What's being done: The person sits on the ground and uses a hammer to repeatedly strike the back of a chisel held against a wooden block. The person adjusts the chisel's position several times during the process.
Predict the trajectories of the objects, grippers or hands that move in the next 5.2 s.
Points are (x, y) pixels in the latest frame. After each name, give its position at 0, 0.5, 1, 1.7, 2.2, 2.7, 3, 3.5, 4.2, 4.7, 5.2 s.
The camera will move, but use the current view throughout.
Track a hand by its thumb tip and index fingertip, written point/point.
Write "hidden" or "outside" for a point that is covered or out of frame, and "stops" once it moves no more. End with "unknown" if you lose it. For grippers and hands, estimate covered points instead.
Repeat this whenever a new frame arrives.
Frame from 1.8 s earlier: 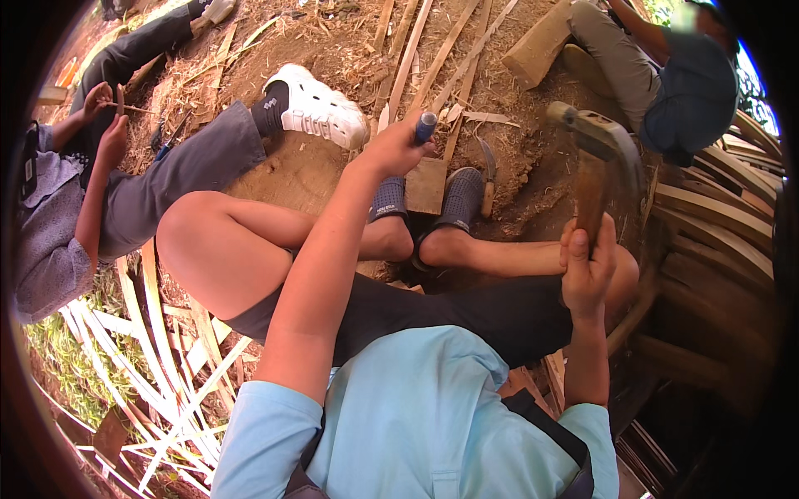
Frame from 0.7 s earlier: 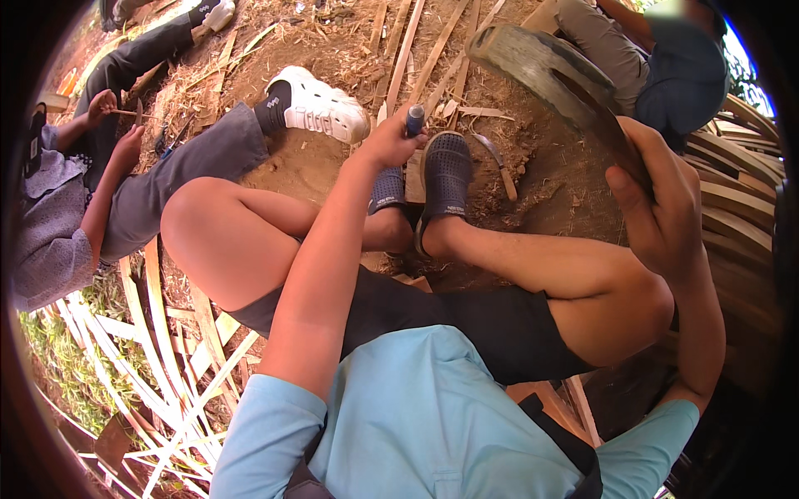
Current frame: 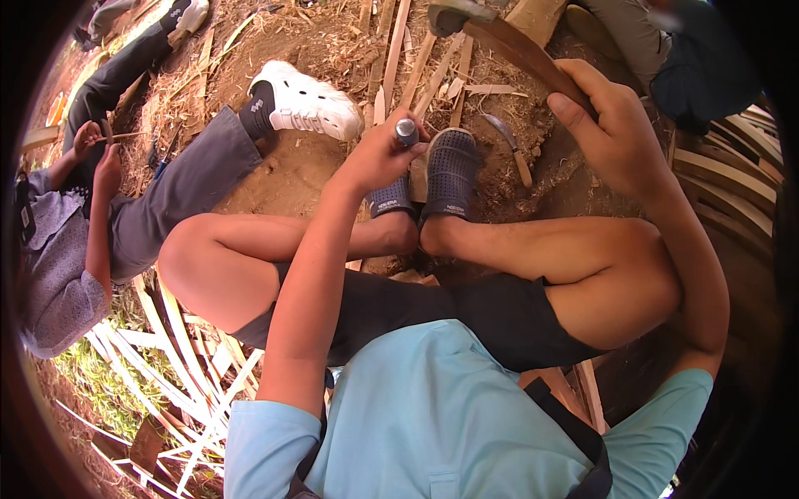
claw hammer with wooden handle: (518, 50) (493, 141) (506, 134) (546, 97) (540, 60) (515, 104) (521, 96) (519, 99) (520, 117) (523, 119) (530, 129)
blue-handled chisel: (406, 133) (424, 148) (425, 151) (419, 139) (373, 132) (376, 143) (374, 143) (376, 144) (401, 163) (396, 154) (399, 149)
left hand: (421, 150)/(419, 135) (434, 159)/(433, 147) (433, 160)/(431, 140) (433, 150)/(429, 133) (380, 136)/(370, 122) (387, 151)/(377, 136) (385, 150)/(376, 136) (387, 150)/(378, 136) (419, 168)/(414, 153) (414, 161)/(408, 146) (416, 159)/(412, 145)
right hand: (553, 98)/(547, 75) (538, 168)/(532, 143) (545, 163)/(549, 139) (558, 141)/(559, 119) (563, 106)/(561, 98) (551, 137)/(558, 126) (554, 132)/(557, 118) (552, 132)/(559, 121) (555, 153)/(562, 135) (556, 154)/(567, 137) (556, 161)/(562, 138)

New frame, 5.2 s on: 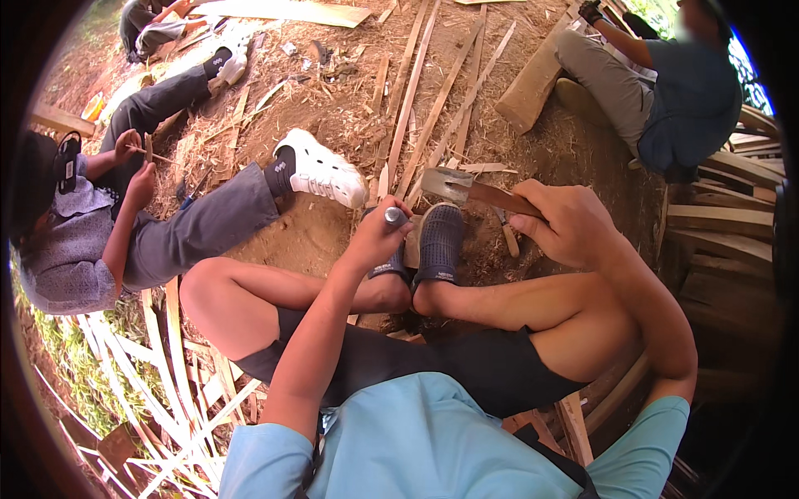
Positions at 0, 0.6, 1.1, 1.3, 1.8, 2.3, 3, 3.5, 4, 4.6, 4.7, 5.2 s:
claw hammer with wooden handle: (493, 197) (485, 198) (484, 203) (485, 202) (487, 199) (489, 196) (490, 192) (490, 195) (490, 195) (480, 210) (482, 195) (519, 238)
blue-handled chisel: (396, 218) (390, 212) (392, 216) (394, 216) (392, 216) (391, 217) (389, 217) (388, 216) (388, 216) (406, 223) (410, 228) hidden

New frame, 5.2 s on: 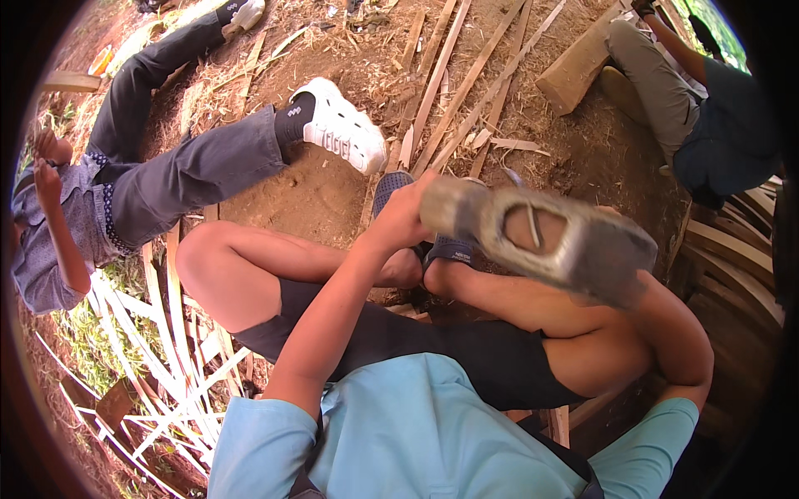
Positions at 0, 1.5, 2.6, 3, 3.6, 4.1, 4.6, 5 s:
claw hammer with wooden handle: (549, 243) (566, 176) (566, 181) (562, 182) (520, 241) (486, 235) (494, 224) (537, 134)
blue-handled chisel: hidden (390, 183) (390, 184) (397, 187) (420, 211) (404, 200) (387, 188) (373, 179)
left hand: (440, 214)/(440, 193) (408, 193)/(401, 180) (409, 192)/(403, 180) (414, 197)/(410, 184) (434, 219)/(439, 205) (439, 225)/(434, 202) (436, 219)/(438, 203) (390, 183)/(381, 171)
right hand: (519, 247)/(530, 224) (574, 214)/(588, 188) (573, 222)/(592, 198) (571, 223)/(589, 198) (523, 268)/(535, 239) (511, 266)/(527, 241) (513, 249)/(532, 229) (551, 184)/(563, 173)

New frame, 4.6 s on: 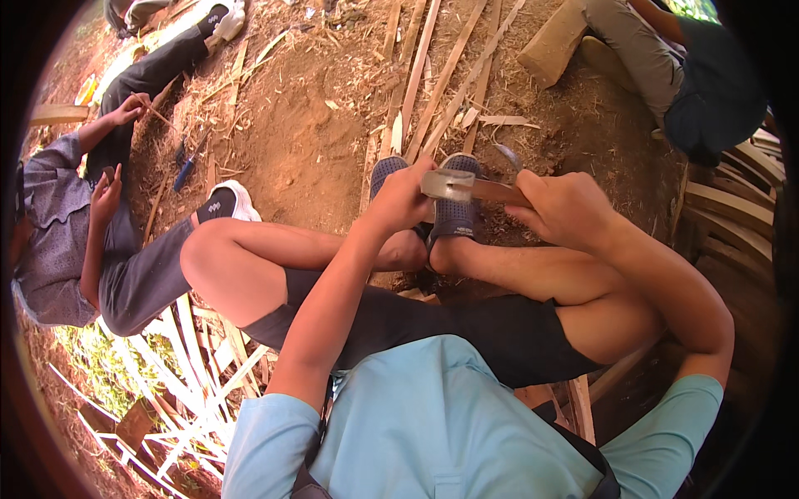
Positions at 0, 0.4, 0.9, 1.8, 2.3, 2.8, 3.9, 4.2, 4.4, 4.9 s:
claw hammer with wooden handle: (492, 191) (522, 95) (501, 161) (496, 174) (493, 176) (492, 178) (492, 180) (516, 181) (531, 202) (497, 190)
blue-handled chisel: (384, 170) (370, 162) (383, 169) (375, 168) (375, 169) (374, 169) (393, 174) (432, 199) (429, 199) hidden
left hand: (437, 196)/(437, 181) (387, 165)/(377, 154) (400, 179)/(395, 165) (393, 176)/(383, 161) (392, 176)/(385, 162) (393, 176)/(387, 162) (416, 186)/(414, 168) (439, 203)/(438, 190) (438, 205)/(438, 187) (434, 200)/(435, 183)
right hand: (513, 214)/(531, 193) (542, 142)/(554, 132) (526, 192)/(541, 168) (524, 202)/(539, 178) (523, 205)/(538, 180) (524, 205)/(540, 184) (523, 206)/(539, 184) (536, 221)/(546, 189) (538, 227)/(547, 197) (522, 211)/(538, 186)

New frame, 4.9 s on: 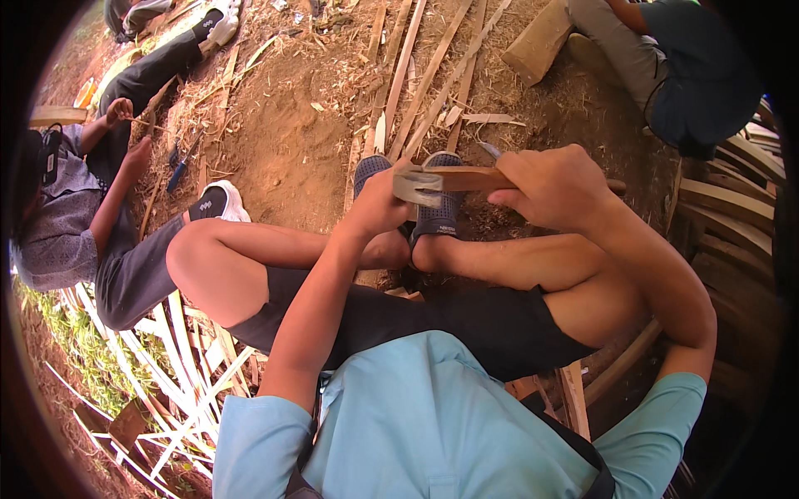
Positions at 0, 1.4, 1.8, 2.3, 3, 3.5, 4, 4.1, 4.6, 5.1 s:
claw hammer with wooden handle: (474, 180) (504, 114) (562, 124) (642, 194) (672, 333) (433, 177) (412, 157) (411, 159) (424, 162) (454, 176)
blue-handled chisel: hidden (401, 164) (401, 98) (359, 129) (320, 162) (313, 175) (331, 168) (327, 170) (322, 169) (371, 184)
left hand: (418, 193)/(419, 177) (420, 177)/(415, 162) (419, 114)/(413, 97) (385, 129)/(369, 115) (323, 151)/(315, 142) (321, 164)/(311, 161) (341, 160)/(333, 154) (337, 162)/(330, 156) (335, 162)/(329, 155) (386, 186)/(379, 174)
right hand: (500, 200)/(517, 176) (516, 125)/(537, 106) (558, 142)/(565, 145) (639, 218)/(647, 216) (643, 348)/(628, 324) (420, 199)/(447, 193) (398, 186)/(429, 172) (397, 188)/(427, 175) (410, 184)/(437, 179) (442, 171)/(443, 171)

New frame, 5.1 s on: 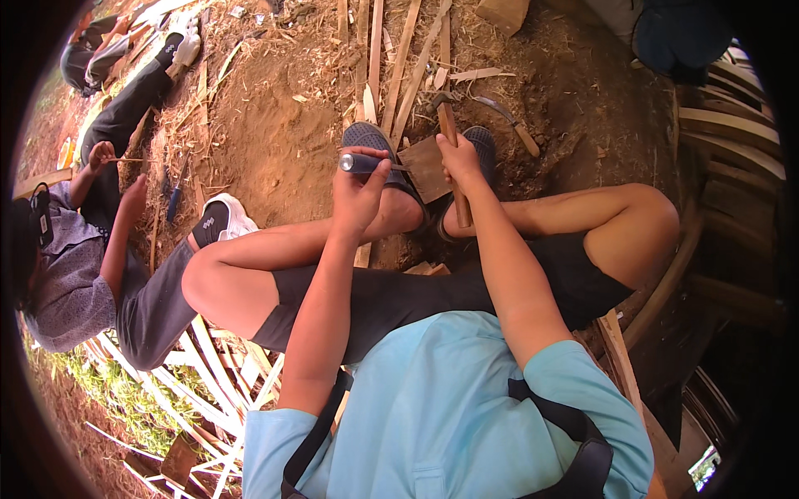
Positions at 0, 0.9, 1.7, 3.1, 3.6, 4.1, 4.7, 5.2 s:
claw hammer with wooden handle: (451, 140) (439, 141) (440, 142) (470, 105) (511, 162) (480, 205) (615, 213) (467, 154)
blue-handled chisel: (368, 165) (366, 176) (366, 176) (400, 151) (412, 157) (424, 171) (422, 167) (377, 156)
left hand: (385, 163)/(374, 153) (384, 173)/(374, 163) (385, 173)/(375, 164) (417, 167)/(404, 154) (425, 171)/(411, 159) (434, 176)/(421, 163) (428, 180)/(420, 165) (395, 158)/(385, 151)
right hand: (438, 137)/(439, 138) (430, 139)/(433, 146) (430, 138)/(433, 147) (459, 102)/(456, 115) (517, 190)/(516, 167) (493, 228)/(498, 209) (502, 249)/(502, 211) (458, 169)/(458, 170)

